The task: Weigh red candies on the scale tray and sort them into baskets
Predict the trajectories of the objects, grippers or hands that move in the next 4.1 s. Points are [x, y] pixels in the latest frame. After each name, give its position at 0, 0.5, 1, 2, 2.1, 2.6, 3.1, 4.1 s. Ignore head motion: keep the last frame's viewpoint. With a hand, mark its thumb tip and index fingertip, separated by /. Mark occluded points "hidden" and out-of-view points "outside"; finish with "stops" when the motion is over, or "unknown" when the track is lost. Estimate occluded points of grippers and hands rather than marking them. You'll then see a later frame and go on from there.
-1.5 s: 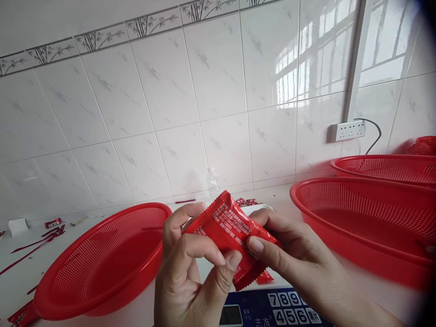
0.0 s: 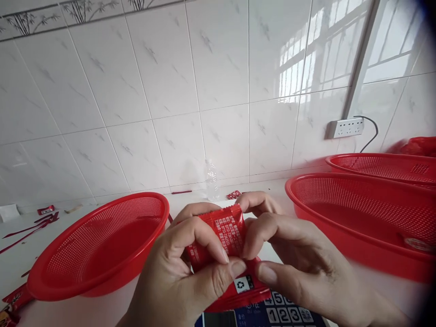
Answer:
red candy packet: [225, 254] [224, 272] [230, 276] stops
left hand: [241, 255]/[224, 267] [244, 267]/[227, 275] [244, 272]/[230, 279] [245, 274]/[228, 281] [247, 276]/[227, 280] [247, 280]/[227, 279] [247, 280]/[227, 278] [248, 278]/[226, 275]
right hand: [242, 267]/[250, 270] [241, 284]/[241, 279] [242, 285]/[245, 282] [242, 283]/[247, 285] [242, 284]/[249, 286] [243, 286]/[248, 284] [243, 282]/[254, 286] [246, 284]/[252, 288]

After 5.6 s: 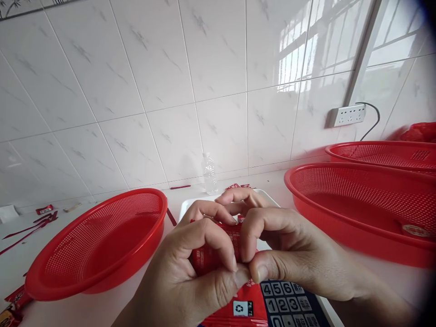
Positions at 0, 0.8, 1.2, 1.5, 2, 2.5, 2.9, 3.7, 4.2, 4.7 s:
red candy packet: [228, 272] [228, 276] [227, 276] [228, 278] [227, 280] [228, 281] [229, 282] [228, 281] [229, 283] [233, 285]
left hand: [257, 269]/[236, 277] [247, 268]/[230, 276] [249, 274]/[232, 281] [251, 273]/[238, 279] [260, 282]/[235, 284] [261, 284]/[232, 284] [263, 285]/[237, 286] [260, 287]/[236, 288] [258, 288]/[237, 287] [258, 290]/[248, 291]
right hand: [247, 276]/[256, 276] [251, 288]/[253, 282] [244, 285]/[246, 285] [247, 288]/[253, 287] [248, 287]/[252, 288] [250, 291]/[252, 288] [251, 293]/[260, 295] [248, 292]/[256, 292] [253, 297]/[262, 297] [263, 309]/[270, 297]

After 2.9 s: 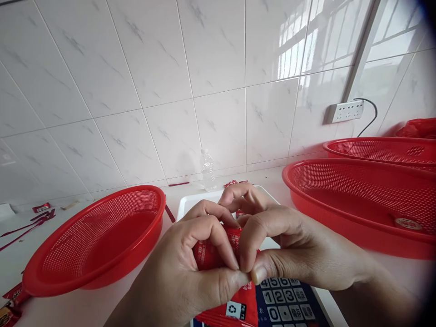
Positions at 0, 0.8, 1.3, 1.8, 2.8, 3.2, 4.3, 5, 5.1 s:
red candy packet: [226, 274] [226, 274] [226, 275] [231, 278] [230, 275] [230, 278] [232, 281] stops
left hand: [260, 277]/[234, 279] [257, 279]/[234, 280] [255, 280]/[235, 279] [255, 282]/[245, 283] [263, 279]/[252, 289] [263, 278]/[244, 284] [248, 271]/[249, 286] [248, 273]/[247, 282] [246, 274]/[245, 283]
right hand: [249, 285]/[257, 286] [245, 284]/[253, 284] [251, 289]/[259, 289] [261, 300]/[267, 288] [260, 319]/[270, 292] [267, 306]/[261, 295] [251, 286]/[267, 293] [252, 288]/[260, 288] [253, 289]/[262, 288]

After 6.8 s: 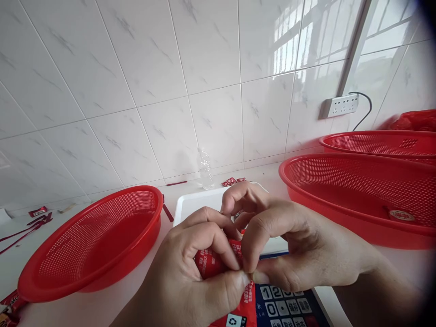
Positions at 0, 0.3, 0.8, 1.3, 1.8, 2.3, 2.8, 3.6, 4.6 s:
left hand: [242, 274]/[240, 283] [246, 273]/[241, 287] [248, 271]/[240, 284] [242, 271]/[238, 285] [251, 272]/[241, 284] [246, 273]/[239, 283] [243, 271]/[239, 282] [242, 267]/[238, 282] [240, 267]/[239, 285]

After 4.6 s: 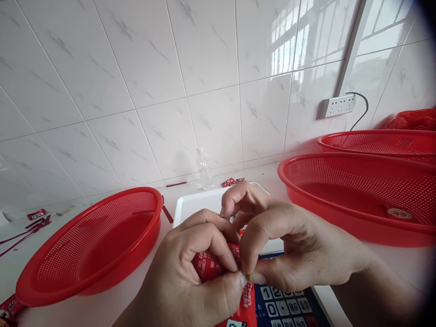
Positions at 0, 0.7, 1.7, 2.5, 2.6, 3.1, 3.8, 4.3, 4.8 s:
red candy packet: [225, 284] [222, 248] [221, 279] [223, 286] [222, 286] [220, 280] [212, 262] [211, 266] [210, 281]
left hand: [239, 269]/[239, 286] [215, 242]/[227, 259] [244, 268]/[237, 281] [257, 276]/[239, 283] [257, 276]/[240, 285] [231, 257]/[231, 271] [214, 236]/[224, 254] [213, 245]/[221, 256] [220, 252]/[224, 268]
right hand: [243, 281]/[259, 288] [235, 257]/[239, 259] [251, 294]/[251, 287] [254, 298]/[254, 288] [254, 297]/[256, 288] [241, 270]/[241, 270] [240, 242]/[230, 252] [237, 242]/[234, 257] [249, 244]/[240, 260]

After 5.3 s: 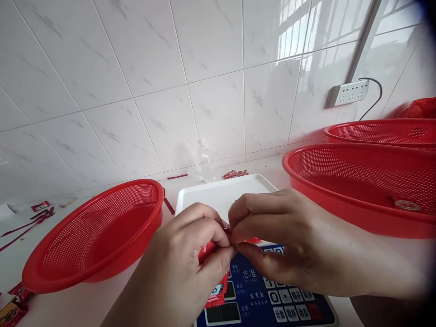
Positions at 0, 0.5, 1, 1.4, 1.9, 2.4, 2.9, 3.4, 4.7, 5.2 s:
red candy packet: [210, 267] [211, 262] [213, 271] [215, 275] [215, 278] [220, 278] [228, 274] [225, 248] [240, 257] [240, 255]
left hand: [217, 240]/[225, 256] [215, 238]/[225, 249] [226, 240]/[231, 252] [236, 249]/[233, 258] [222, 250]/[234, 263] [227, 248]/[237, 266] [234, 244]/[240, 258] [225, 224]/[229, 235] [231, 229]/[228, 248] [231, 227]/[223, 245]
right hand: [244, 242]/[235, 256] [240, 236]/[236, 250] [261, 229]/[255, 248] [246, 267]/[241, 267] [248, 267]/[248, 281] [248, 260]/[252, 275] [249, 262]/[258, 258] [232, 227]/[245, 217] [234, 248]/[235, 246] [234, 249]/[236, 249]

